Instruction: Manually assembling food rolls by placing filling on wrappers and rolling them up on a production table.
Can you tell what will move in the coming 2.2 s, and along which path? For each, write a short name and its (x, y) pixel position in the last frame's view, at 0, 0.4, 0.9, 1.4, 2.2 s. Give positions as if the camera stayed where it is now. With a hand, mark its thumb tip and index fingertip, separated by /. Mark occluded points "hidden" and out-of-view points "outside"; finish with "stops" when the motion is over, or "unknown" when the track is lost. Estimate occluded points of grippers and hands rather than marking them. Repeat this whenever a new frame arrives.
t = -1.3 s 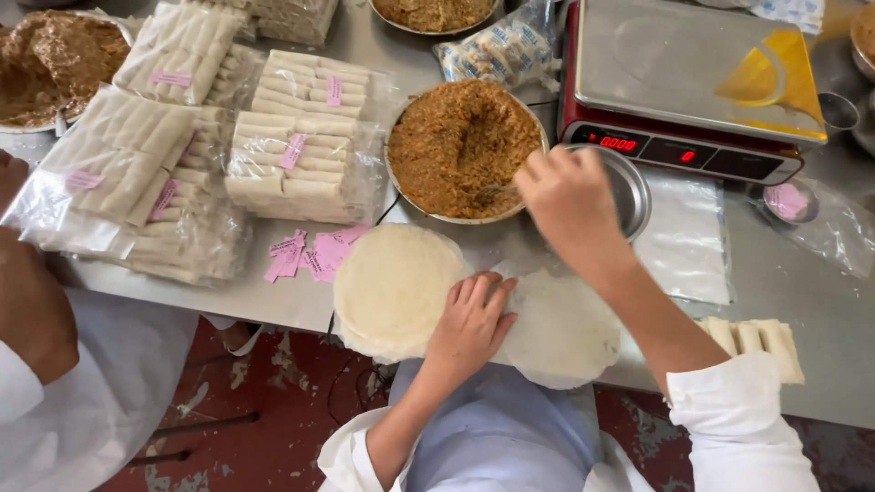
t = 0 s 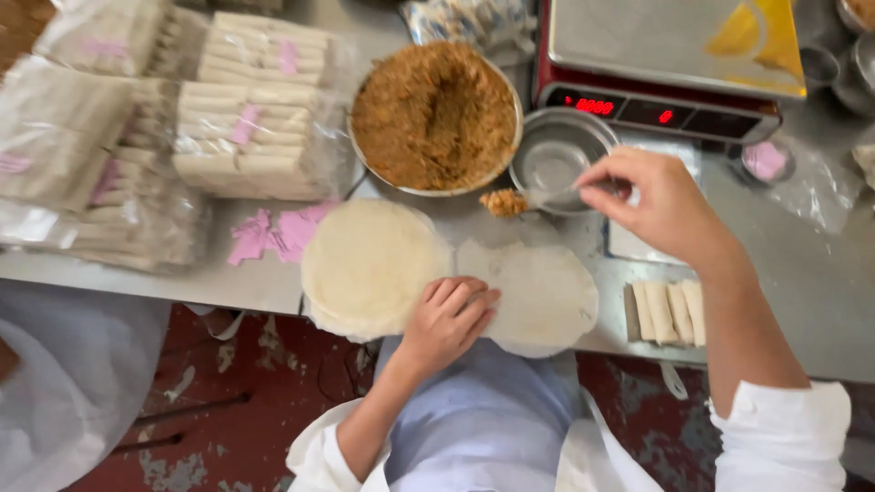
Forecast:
metal fork: (550, 197) (556, 308) (557, 309) (498, 127) (528, 211)
dollop of brown filling: (503, 202) (518, 308) (522, 308) (528, 312) (528, 312)
left hand: (493, 308)/(494, 297) (502, 330)/(511, 330) (505, 335)/(508, 331) (503, 334)/(507, 334) (512, 345)/(508, 342)
right hand: (583, 195)/(577, 193) (601, 315)/(577, 303) (599, 319)/(579, 305) (563, 114)/(550, 134) (571, 212)/(567, 200)

